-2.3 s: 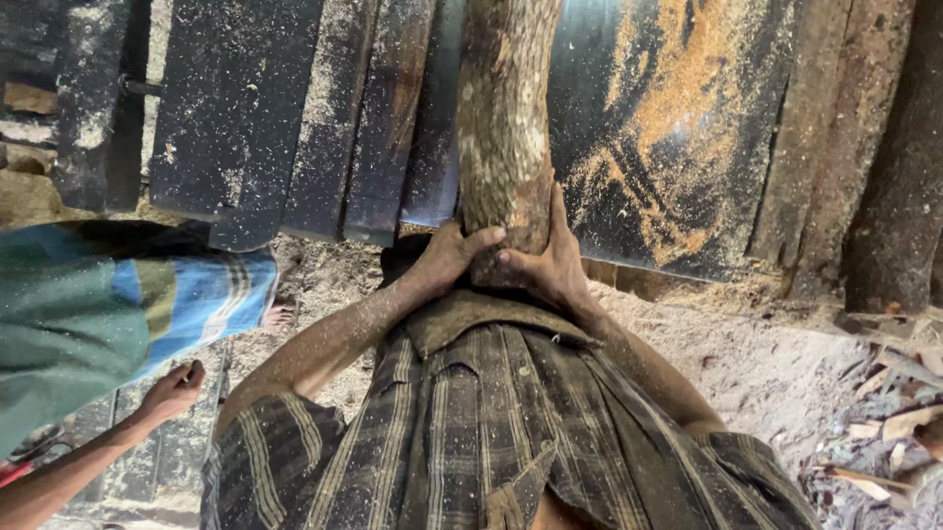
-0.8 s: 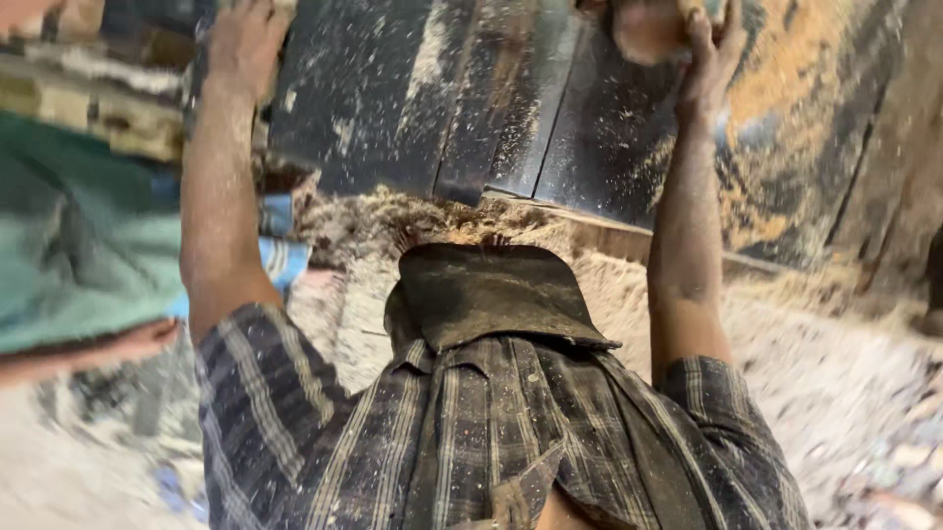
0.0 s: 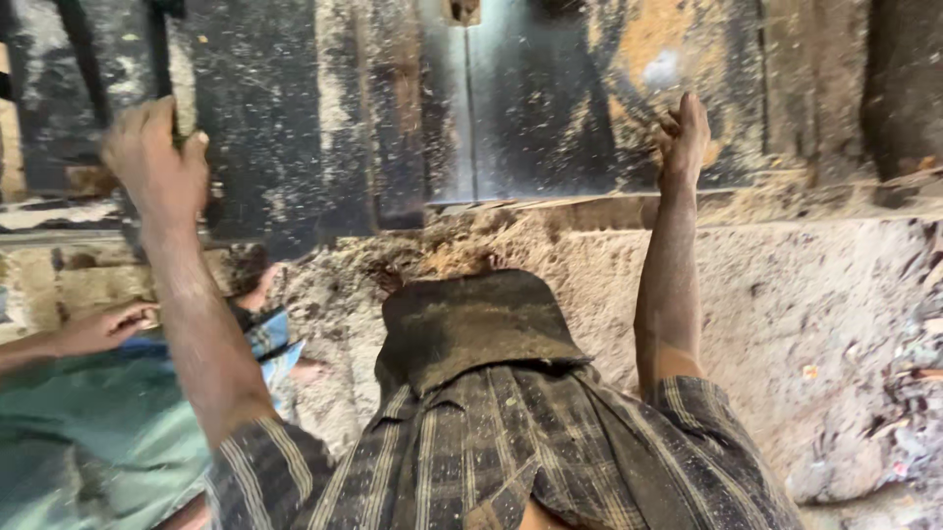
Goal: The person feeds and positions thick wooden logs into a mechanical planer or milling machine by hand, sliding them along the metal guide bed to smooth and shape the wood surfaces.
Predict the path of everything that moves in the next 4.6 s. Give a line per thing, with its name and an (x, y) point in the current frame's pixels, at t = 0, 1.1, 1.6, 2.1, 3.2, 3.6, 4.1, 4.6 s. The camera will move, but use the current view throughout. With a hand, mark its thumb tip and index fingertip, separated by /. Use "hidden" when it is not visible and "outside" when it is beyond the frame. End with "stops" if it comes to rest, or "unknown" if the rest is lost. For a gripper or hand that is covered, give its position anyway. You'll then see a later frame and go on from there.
pale mottled-bark log: hidden (493, 246) (483, 216) (491, 155) outside outside outside outside
left hand: (215, 157)/(200, 132) (489, 366)/(459, 318) (491, 350)/(452, 295) (493, 285)/(452, 238) outside outside (334, 52)/(282, 35) (366, 131)/(324, 111)
right hand: (690, 94)/(690, 90) (502, 394)/(544, 296) (493, 373)/(535, 279) (506, 292)/(532, 232) outside outside outside outside

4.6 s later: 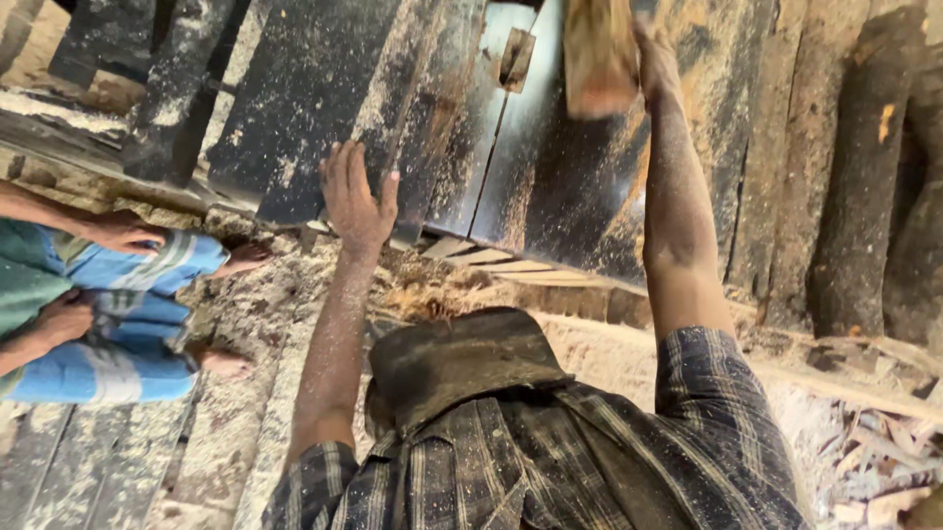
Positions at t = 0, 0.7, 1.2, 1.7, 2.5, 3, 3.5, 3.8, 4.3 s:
pale mottled-bark log: (600, 52) (463, 291) (454, 254) (452, 181) (459, 109) (460, 57) outside hidden hidden
slim dark-bark log with orange scar: (863, 177) (863, 177) (863, 177) (863, 177) (863, 177) (863, 177) (769, 264) (751, 216) (568, 207)
left hand: (396, 172)/(362, 144) (399, 393)/(436, 395) (387, 373)/(427, 377) (367, 290)/(408, 289) (406, 201)/(390, 172) (415, 87)/(412, 80) (437, 220)/(422, 195) (486, 239)/(474, 204) (519, 267)/(500, 239)
right hand: (641, 27)/(649, 31) (432, 384)/(477, 319) (425, 360)/(467, 293) (426, 261)/(468, 205) (427, 219)/(442, 202) (440, 99)/(428, 99) (725, 265)/(808, 223) (705, 256)/(778, 220) (514, 285)/(553, 247)

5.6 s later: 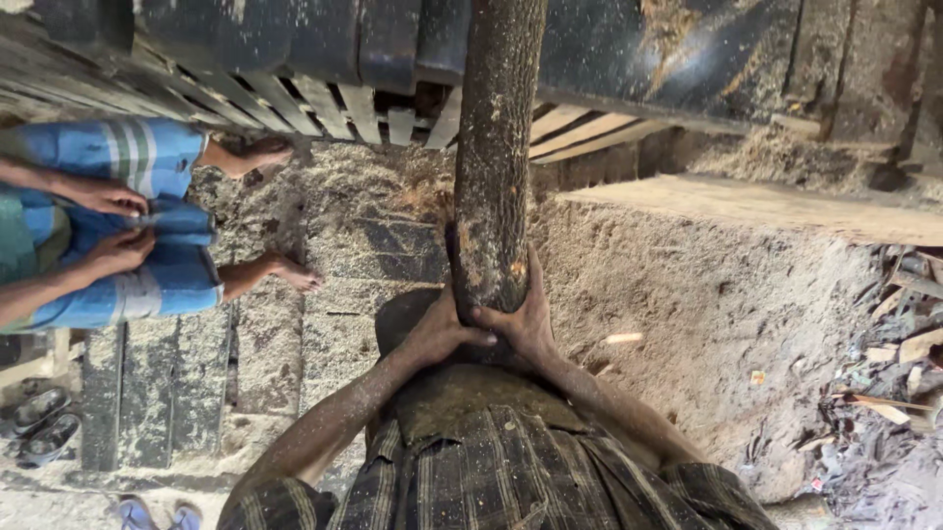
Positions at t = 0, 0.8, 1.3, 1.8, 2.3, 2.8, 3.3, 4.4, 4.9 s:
slim dark-bark log with orange scar: (498, 155) (508, 13) outside outside outside outside (569, 85) (518, 130) (524, 18)
left hand: (492, 343)/(468, 265) (503, 221)/(483, 160) (520, 99)/(490, 61) outside outside (396, 25)/outside (525, 217)/(491, 129) (487, 329)/(463, 243) (503, 206)/(473, 122)
right hand: (473, 314)/(534, 244) (481, 184)/(542, 113) (505, 55)/outside outside outside outside (523, 152)/(596, 72) (484, 309)/(539, 228) (492, 175)/(552, 91)

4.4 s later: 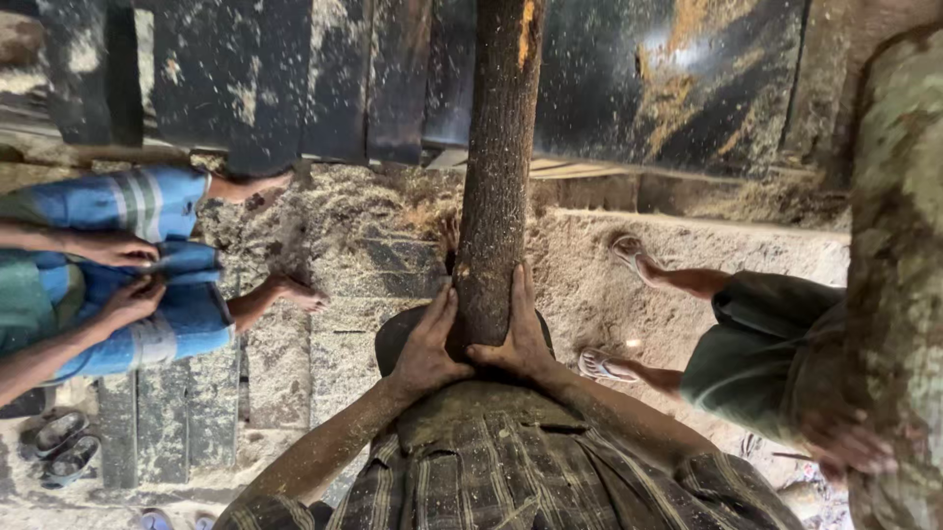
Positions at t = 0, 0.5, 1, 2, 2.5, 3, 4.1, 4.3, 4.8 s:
slim dark-bark log with orange scar: (498, 169) (502, 53) outside hidden hidden (646, 11) (481, 17) outside outside
thin black guide slat: (277, 85) (277, 85) (277, 85) (388, 120) (373, 20) outside stops
left hand: (474, 371)/(446, 284) (486, 246)/(453, 163) (492, 119)/(467, 22) (393, 304)/(375, 283) (283, 142)/(298, 126) (367, 198)/(380, 204) (484, 278)/(436, 210) (475, 229)/(417, 151) (488, 50)/outside
right hand: (470, 352)/(523, 266) (472, 217)/(530, 130) (488, 76)/outside (457, 123)/(439, 132) (594, 24)/(623, 0) outside (437, 221)/(498, 134) (462, 210)/(492, 118) (481, 90)/outside

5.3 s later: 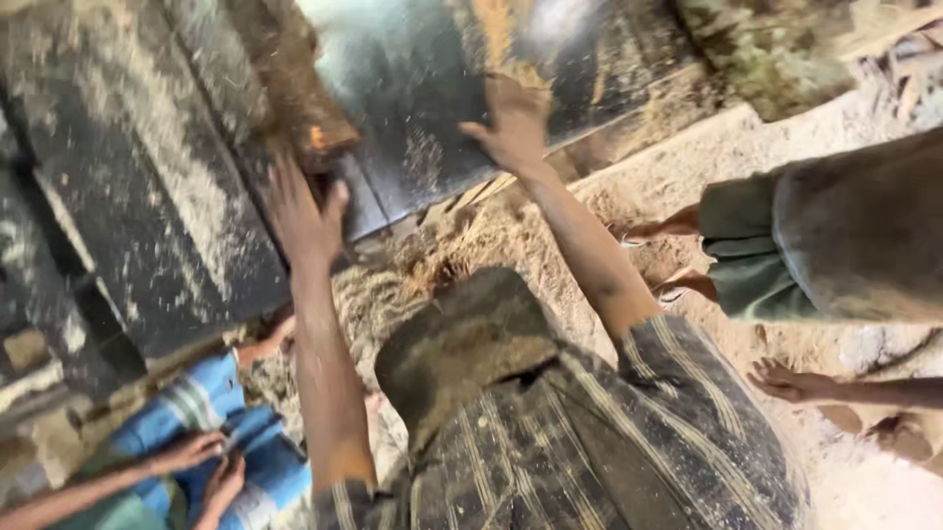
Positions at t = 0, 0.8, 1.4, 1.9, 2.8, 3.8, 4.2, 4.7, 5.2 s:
slim dark-bark log with orange scar: (292, 81) outside hidden hidden hidden hidden hidden hidden hidden
thick lichen-covered log: (766, 52) outside (464, 50) outside outside (458, 79) (425, 220) (430, 290) (430, 291)
thin black guide slat: (221, 125) (221, 125) (221, 125) (228, 162) (95, 166) (94, 334) stops
left hand: (346, 181)/(285, 153) (452, 219)/(424, 176) (391, 229)/(371, 225) (312, 250)/(325, 253) (287, 222)/(220, 207) (533, 189)/(446, 153) (461, 310)/(480, 290) (489, 405)/(475, 370) (498, 416)/(477, 378)
right hand: (467, 129)/(495, 79) (729, 70)/(765, 47) (494, 191)/(504, 115) (472, 158)/(500, 52) (465, 147)/(491, 46) (536, 183)/(505, 195) (511, 348)/(518, 255) (536, 437)/(550, 337) (542, 448)/(553, 342)

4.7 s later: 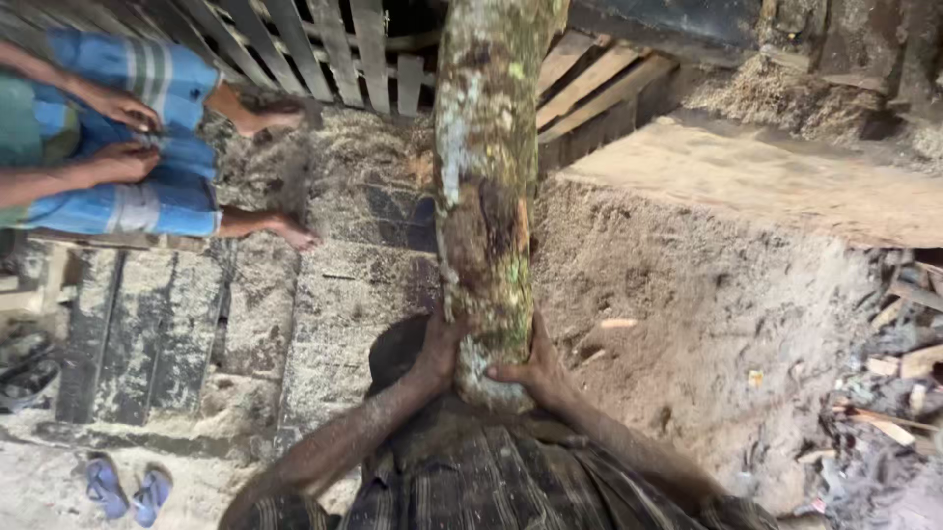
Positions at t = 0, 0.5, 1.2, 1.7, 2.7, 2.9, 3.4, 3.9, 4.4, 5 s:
thick lichen-covered log: (489, 191) (493, 192) (506, 135) (509, 66) outside outside outside (623, 64) (551, 261) (486, 329)
left hand: (473, 318)/(467, 284) (482, 332)/(470, 292) (485, 276)/(480, 245) (498, 196)/(499, 177) outside outside (520, 24)/outside (645, 134)/(565, 100) (500, 357)/(529, 344) (445, 464)/(442, 406)
right hand: (486, 371)/(544, 307) (486, 382)/(543, 313) (492, 335)/(545, 253) (499, 260)/(546, 183) outside outside outside (680, 58)/(671, 45) (515, 321)/(580, 247) (463, 430)/(523, 365)

